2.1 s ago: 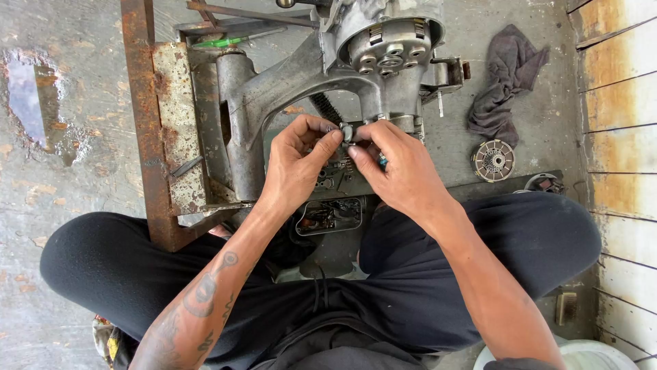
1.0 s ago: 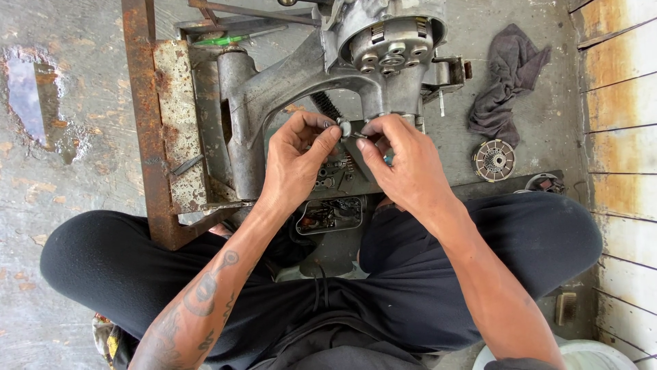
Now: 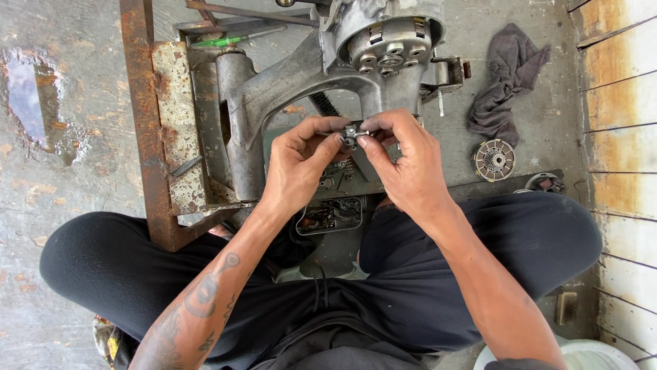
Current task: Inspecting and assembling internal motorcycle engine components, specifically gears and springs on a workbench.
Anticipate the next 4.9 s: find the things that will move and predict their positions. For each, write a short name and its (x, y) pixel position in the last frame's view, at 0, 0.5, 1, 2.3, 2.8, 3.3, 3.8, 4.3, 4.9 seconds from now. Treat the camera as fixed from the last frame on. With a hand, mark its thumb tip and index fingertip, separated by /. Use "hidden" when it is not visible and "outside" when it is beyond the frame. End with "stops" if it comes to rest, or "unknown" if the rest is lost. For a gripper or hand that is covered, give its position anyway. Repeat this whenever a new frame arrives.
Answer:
left hand: (339, 136)/(346, 124) (346, 141)/(349, 126) (350, 146)/(355, 124) (336, 141)/(334, 128) (332, 138)/(333, 128) (331, 139)/(331, 129) (342, 143)/(339, 136) (345, 150)/(342, 143) (336, 138)/(345, 126)
right hand: (360, 134)/(365, 128) (367, 131)/(371, 122) (367, 132)/(371, 123) (353, 143)/(359, 140) (355, 140)/(359, 140) (356, 140)/(363, 139) (357, 138)/(363, 138) (358, 137)/(359, 134) (355, 138)/(354, 134)

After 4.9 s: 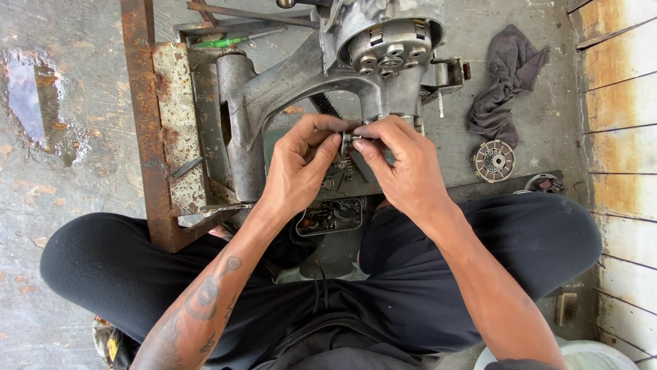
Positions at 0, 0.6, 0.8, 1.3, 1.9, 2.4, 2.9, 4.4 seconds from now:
left hand: (336, 138)/(346, 126) (353, 153)/(353, 124) (355, 151)/(353, 118) (355, 153)/(343, 118) (353, 152)/(343, 127) (357, 155)/(346, 128) (357, 154)/(346, 128) (350, 149)/(348, 126)
right hand: (355, 138)/(354, 134) (362, 134)/(360, 127) (360, 134)/(358, 127) (360, 133)/(358, 126) (365, 128)/(362, 123) (365, 129)/(362, 126) (364, 129)/(361, 126) (361, 134)/(363, 126)

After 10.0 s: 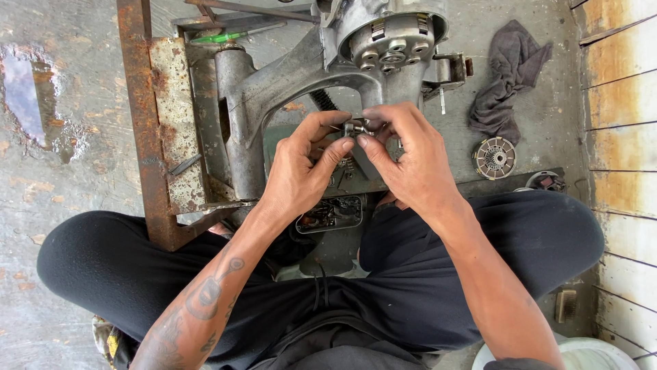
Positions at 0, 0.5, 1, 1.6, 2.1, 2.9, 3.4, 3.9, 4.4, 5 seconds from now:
right hand: (359, 134)/(362, 116) (363, 130)/(361, 128) (359, 134)/(362, 127) (356, 139)/(359, 122) (362, 132)/(360, 118) (364, 132)/(361, 131) stops

